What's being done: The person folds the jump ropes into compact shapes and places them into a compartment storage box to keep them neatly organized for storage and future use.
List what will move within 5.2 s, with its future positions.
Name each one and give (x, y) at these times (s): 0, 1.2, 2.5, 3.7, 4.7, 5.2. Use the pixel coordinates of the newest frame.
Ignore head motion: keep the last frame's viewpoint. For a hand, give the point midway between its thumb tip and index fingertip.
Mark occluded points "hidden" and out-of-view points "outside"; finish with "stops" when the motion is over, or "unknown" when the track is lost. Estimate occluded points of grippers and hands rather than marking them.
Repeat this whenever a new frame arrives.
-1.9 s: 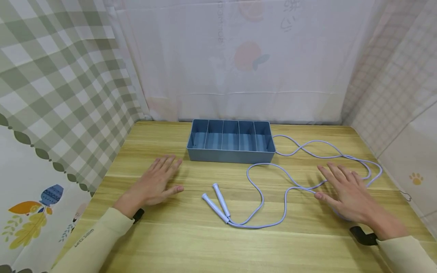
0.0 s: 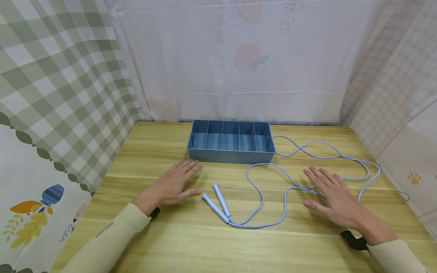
light purple jump rope: (223, 203) (223, 203) (224, 204) (231, 192) (226, 181) (225, 178)
left hand: (204, 179) (220, 186) (225, 199) (224, 190) (220, 182) (219, 181)
right hand: (311, 187) (303, 192) (301, 193) (298, 194) (292, 197) (286, 200)

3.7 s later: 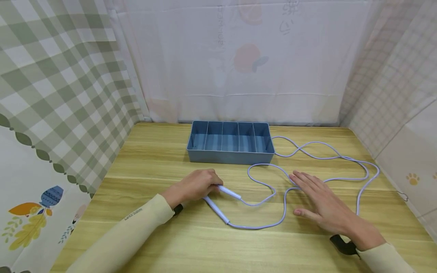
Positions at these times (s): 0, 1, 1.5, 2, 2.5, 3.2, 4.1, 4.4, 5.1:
light purple jump rope: (231, 193) (226, 181) stops
left hand: (224, 191) (220, 183) stops
right hand: (298, 195) (292, 197) (286, 201) (274, 207) (263, 211) (249, 210) (234, 215) (229, 214) (222, 218)

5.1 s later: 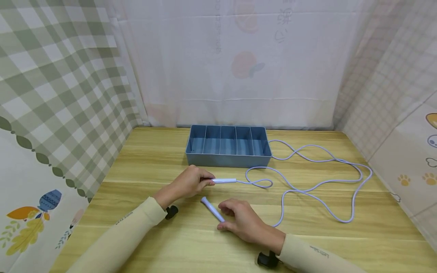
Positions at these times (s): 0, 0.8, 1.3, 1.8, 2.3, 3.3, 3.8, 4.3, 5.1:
light purple jump rope: (225, 180) (225, 183) (225, 190) (225, 192) (224, 194) (223, 190) (220, 191) (220, 190) (222, 165)
left hand: (219, 183) (219, 186) (218, 194) (220, 196) (220, 198) (214, 196) (210, 197) (210, 198) (219, 173)
right hand: (221, 220) (227, 218) (234, 202) (235, 197) (235, 197) (246, 199) (263, 188) (275, 180) (257, 200)

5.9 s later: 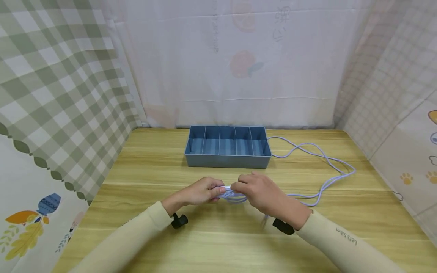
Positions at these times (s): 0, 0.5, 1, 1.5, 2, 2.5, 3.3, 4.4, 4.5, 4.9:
light purple jump rope: (231, 194) (237, 199) (235, 198) (230, 167) (233, 181) (241, 202) (235, 174) (241, 204) (241, 204) (239, 195)
left hand: (228, 195) (232, 206) (228, 202) (226, 176) (229, 186) (234, 203) (230, 182) (234, 205) (234, 206) (234, 201)
right hand: (241, 191) (240, 189) (251, 177) (250, 202) (245, 200) (246, 184) unknown

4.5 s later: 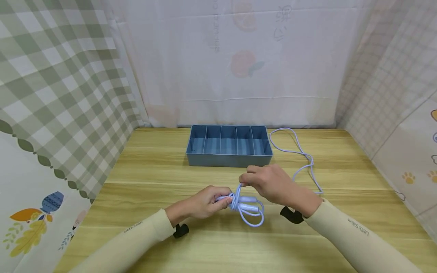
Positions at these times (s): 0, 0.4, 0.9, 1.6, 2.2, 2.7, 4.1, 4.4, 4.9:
light purple jump rope: (241, 203) (240, 194) (234, 174) (232, 184) (241, 205) (235, 182) (241, 204) (241, 199) (231, 171)
left hand: (234, 205) (234, 200) (230, 182) (230, 189) (236, 209) (230, 189) (234, 211) (235, 207) (230, 182)
right hand: (247, 186) (243, 185) (241, 194) (244, 200) (244, 193) (249, 194) (245, 188) (246, 188) (246, 196)

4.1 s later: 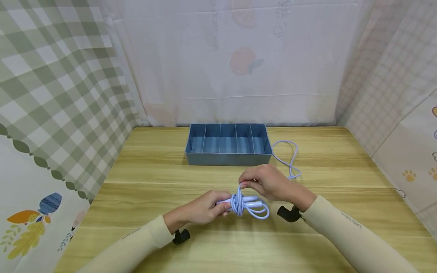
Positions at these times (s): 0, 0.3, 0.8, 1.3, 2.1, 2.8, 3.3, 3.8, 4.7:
light purple jump rope: (241, 204) (241, 199) (231, 171) (227, 176) (239, 195) (226, 177) (233, 204) (244, 217) (222, 171)
left hand: (234, 211) (235, 207) (230, 182) (224, 185) (232, 201) (223, 181) (231, 205) (237, 218) (221, 178)
right hand: (245, 188) (245, 187) (245, 196) (247, 203) (251, 186) (246, 210) (247, 202) (247, 198) (246, 210)

